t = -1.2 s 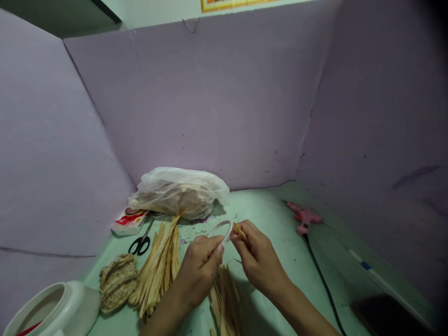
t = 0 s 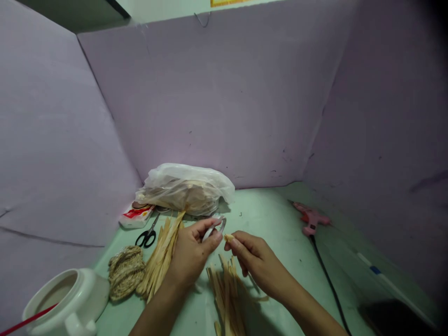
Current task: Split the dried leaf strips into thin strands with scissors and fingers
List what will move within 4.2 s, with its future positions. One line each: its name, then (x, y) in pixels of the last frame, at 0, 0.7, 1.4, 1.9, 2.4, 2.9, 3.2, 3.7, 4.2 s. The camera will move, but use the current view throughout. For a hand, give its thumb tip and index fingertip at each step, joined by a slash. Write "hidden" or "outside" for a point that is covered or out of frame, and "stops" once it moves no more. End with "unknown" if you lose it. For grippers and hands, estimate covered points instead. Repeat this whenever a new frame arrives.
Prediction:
thin white tape roll: (214, 230) (223, 233) (216, 238) (223, 253) (226, 257) (220, 237) (225, 236) (258, 280) hidden
small bunch of dried leaf strands: (234, 245) (255, 288) (244, 260) (245, 270) (248, 279) (255, 282) (257, 285) (262, 281) (243, 263)
left hand: (223, 233)/(221, 221) (229, 243)/(229, 234) (222, 241)/(225, 236) (231, 238)/(229, 257) (234, 238)/(232, 258) (230, 242)/(234, 237) (227, 244)/(231, 226) (225, 258)/(240, 243) (236, 240)/(236, 234)
right hand: (231, 238)/(228, 254) (231, 246)/(230, 259) (228, 249)/(223, 255) (235, 235)/(229, 237) (235, 239)/(232, 245) (235, 241)/(240, 251) (226, 258)/(233, 264) (242, 232)/(238, 234) (245, 239)/(239, 237)

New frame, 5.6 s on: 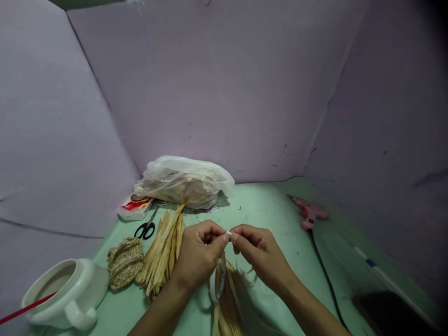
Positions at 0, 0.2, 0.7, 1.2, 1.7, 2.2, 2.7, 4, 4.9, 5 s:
thin white tape roll: (218, 277) (218, 281) (218, 284) (218, 303) (217, 292) (217, 287) (211, 280) (218, 266) (224, 270) (224, 270)
black-handled scissors: (148, 227) (148, 227) (148, 227) (148, 227) (148, 227) (148, 227) (148, 227) (152, 217) (163, 210) (181, 214)
small bunch of dried leaf strands: (251, 271) (242, 263) (235, 259) (235, 261) (235, 262) (237, 267) (237, 270) (255, 268) (262, 262) (264, 263)
left hand: (230, 236)/(228, 242) (230, 240)/(231, 247) (229, 238)/(228, 248) (234, 237)/(236, 243) (234, 236)/(236, 246) (234, 237)/(233, 244) (227, 238)/(228, 244) (150, 222)/(146, 218) (165, 214)/(165, 196) (182, 220)/(184, 201)
right hand: (230, 234)/(231, 249) (230, 235)/(232, 249) (233, 237)/(230, 242) (238, 235)/(237, 242) (236, 230)/(235, 240) (235, 230)/(236, 244) (236, 240)/(227, 244) (237, 227)/(232, 229) (241, 223)/(238, 224) (242, 223)/(240, 224)

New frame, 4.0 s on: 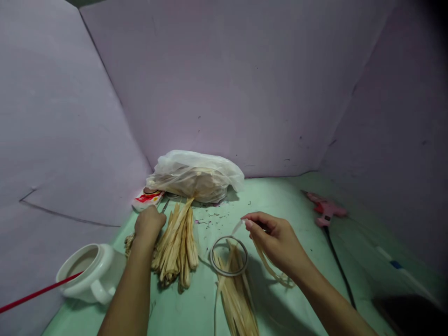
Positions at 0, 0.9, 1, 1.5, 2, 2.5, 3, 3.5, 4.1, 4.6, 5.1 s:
thin white tape roll: (229, 257) (234, 261) (234, 261) hidden hidden hidden (240, 261) (241, 262) (233, 235) (236, 234) (204, 228)
black-handled scissors: (164, 209) (174, 202) (191, 206) (264, 252) (259, 246) (255, 244) (158, 213) (158, 217) stops
small bunch of dried leaf strands: (266, 261) (274, 256) (276, 257) (296, 253) (283, 258) (287, 259) (288, 250) (308, 257) (249, 231) (255, 227) (259, 262)
left hand: (162, 213)/(158, 210) (176, 206)/(175, 189) (193, 211)/(194, 193) (262, 256)/(270, 250) (274, 264)/(273, 245) (266, 253)/(260, 236) (155, 222)/(155, 221) (237, 247)/(241, 245) (219, 218)/(222, 222) (225, 222)/(225, 231) unknown
right hand: (247, 221)/(242, 223) (252, 216)/(249, 217) (253, 216)/(251, 218) (270, 213)/(270, 217) (260, 218)/(260, 223) (264, 214)/(265, 218) (267, 207)/(270, 210) (272, 208)/(273, 208) (244, 229)/(237, 226) (251, 224)/(247, 211) (240, 237)/(233, 220)

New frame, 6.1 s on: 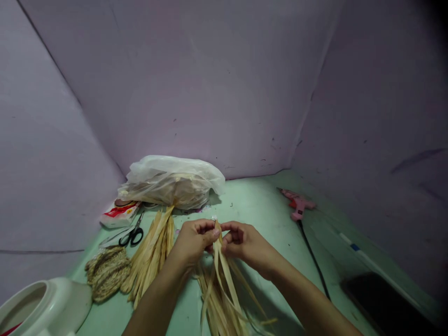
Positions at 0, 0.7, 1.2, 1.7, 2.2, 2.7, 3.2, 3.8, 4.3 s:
small bunch of dried leaf strands: (223, 261) (226, 258) (219, 254) (224, 256) (223, 249) (228, 242) (242, 260) (244, 255) (239, 252)
left hand: (225, 230)/(223, 232) (224, 231)/(217, 237) (222, 231)/(219, 236) (235, 232)/(230, 232) (230, 239)/(226, 242) (228, 236)/(227, 243) (230, 232)/(227, 220) (229, 236)/(229, 241) (224, 232)/(222, 240)
right hand: (222, 251)/(215, 233) (224, 245)/(220, 233) (220, 241)/(221, 240) (221, 241)/(220, 230) (226, 239)/(223, 237) (227, 224)/(225, 229) (227, 237)/(224, 226) (225, 238)/(228, 231) (229, 235)/(228, 236)

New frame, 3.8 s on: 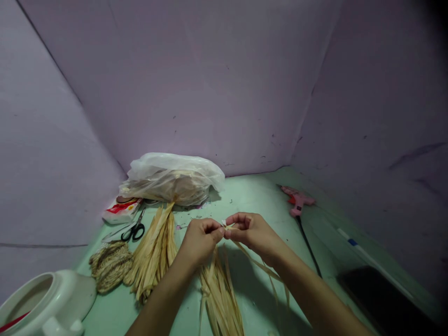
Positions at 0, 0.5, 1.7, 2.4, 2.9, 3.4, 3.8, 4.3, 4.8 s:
small bunch of dried leaf strands: (242, 248) (237, 246) (235, 244) (238, 248) (241, 254) (231, 253) (227, 255) (228, 256) (221, 247)
left hand: (227, 231)/(227, 236) (223, 227)/(220, 235) (223, 221)/(220, 230) (223, 222)/(224, 228) (225, 218)/(225, 227) (224, 225)/(224, 234) (222, 227)/(220, 233) (226, 224)/(223, 233) (225, 225)/(221, 230)
right hand: (223, 233)/(226, 226) (227, 230)/(227, 230) (224, 221)/(226, 227) (225, 222)/(228, 228) (226, 220)/(230, 228) (228, 219)/(228, 225) (228, 223)/(227, 228) stops

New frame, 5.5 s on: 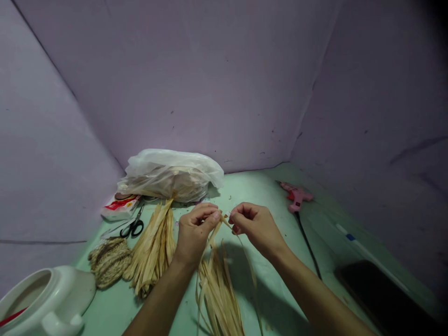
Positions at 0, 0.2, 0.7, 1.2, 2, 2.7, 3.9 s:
small bunch of dried leaf strands: (219, 231) (219, 231) (215, 232) (213, 230) (233, 243) (223, 240) (227, 248)
left hand: (219, 215)/(222, 216) (212, 212)/(214, 218) (218, 224)/(221, 223) (217, 228)/(221, 233) (218, 219)/(210, 227) (212, 214)/(213, 216) (217, 218)/(214, 221)
right hand: (231, 215)/(230, 221) (233, 216)/(231, 222) (226, 217)/(225, 224) (226, 227)/(222, 232) (220, 222)/(222, 214) (221, 217)/(222, 216) (217, 220)/(218, 219)

